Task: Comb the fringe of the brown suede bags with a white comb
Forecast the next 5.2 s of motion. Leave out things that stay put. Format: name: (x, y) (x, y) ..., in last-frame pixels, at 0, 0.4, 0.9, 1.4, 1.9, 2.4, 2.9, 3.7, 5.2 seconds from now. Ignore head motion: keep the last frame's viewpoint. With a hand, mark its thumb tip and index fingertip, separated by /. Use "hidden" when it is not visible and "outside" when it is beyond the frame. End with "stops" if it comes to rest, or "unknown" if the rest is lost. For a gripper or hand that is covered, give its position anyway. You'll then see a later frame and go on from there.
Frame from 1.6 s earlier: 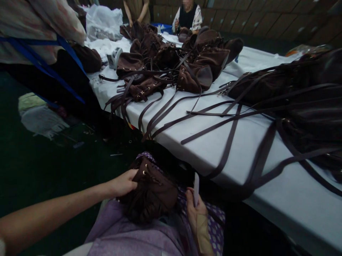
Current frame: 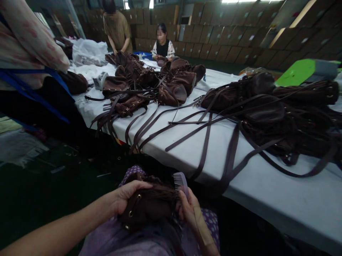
brown suede fringed bag: (150, 205) (153, 192) (150, 203) (152, 205) (150, 209) (129, 205) (124, 201) (138, 199) (136, 197)
white comb: (182, 186) (155, 200) (183, 191) (188, 199) (171, 187) (155, 199) (148, 200) (170, 194) (157, 185)
left hand: (153, 183)/(157, 192) (150, 171)/(158, 185) (148, 179)/(153, 187) (149, 175)/(156, 192) (150, 180)/(157, 199) (130, 179)/(132, 194) (147, 171)/(143, 175) (153, 185)/(144, 194) (152, 189)/(147, 196)
right hand: (179, 187)/(176, 189) (165, 215)/(158, 198) (186, 196)/(180, 194) (194, 212)/(189, 202) (179, 195)/(174, 190) (166, 211)/(158, 204) (160, 214)/(151, 203) (171, 186)/(168, 189) (164, 193)/(161, 188)

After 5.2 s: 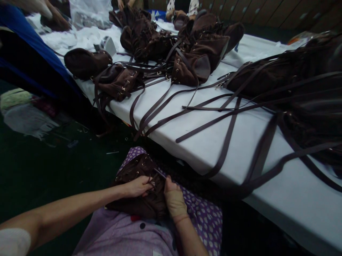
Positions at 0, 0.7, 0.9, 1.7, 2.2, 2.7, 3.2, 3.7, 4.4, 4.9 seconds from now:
white comb: (162, 176) (177, 174) (188, 180) (179, 184) (174, 186) (168, 180) (180, 189) (172, 182) (173, 191) (171, 180)
left hand: (157, 183)/(152, 189) (152, 181)/(146, 189) (146, 168)/(145, 176) (150, 181)/(145, 189) (147, 168)/(146, 176) (159, 189)/(153, 196) (149, 166)/(152, 170) (150, 171)/(154, 167) (143, 160)/(140, 171) (156, 210)/(164, 200)
right hand: (170, 185)/(167, 179) (192, 189)/(186, 181) (194, 192)/(190, 186) (201, 189)/(196, 184) (184, 200)/(176, 188) (180, 185)/(170, 176) (190, 202)/(182, 189) (185, 194)/(177, 183) (162, 199)/(167, 185) (170, 197)/(166, 198)

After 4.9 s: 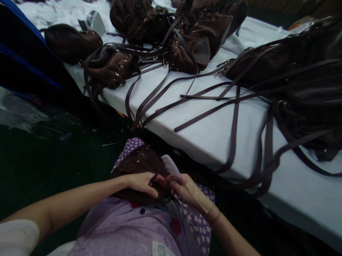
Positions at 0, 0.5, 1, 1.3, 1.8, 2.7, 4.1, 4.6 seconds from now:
brown suede fringed bag: (141, 173) (141, 169) (140, 173) (143, 170) (145, 176) (147, 176) (155, 173) (149, 172)
white comb: (171, 168) (164, 148) (166, 178) (167, 164) (163, 170) (155, 181) (146, 180) (187, 173)
right hand: (170, 183)/(166, 184) (166, 158)/(163, 157) (179, 185)/(172, 178) (179, 171)/(174, 162) unknown

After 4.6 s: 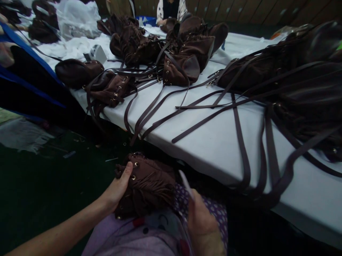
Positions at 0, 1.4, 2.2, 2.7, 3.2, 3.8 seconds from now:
brown suede fringed bag: (147, 187) (134, 192) (126, 206) (86, 244) (87, 227) (102, 220)
white comb: (187, 186) hidden (209, 210) (149, 205) (244, 175) (162, 196)
left hand: (133, 163)/(140, 166) (127, 171)/(135, 172) (122, 193)/(123, 187) (119, 219)/(141, 180) (123, 197)/(121, 210) (148, 198)/(148, 206)

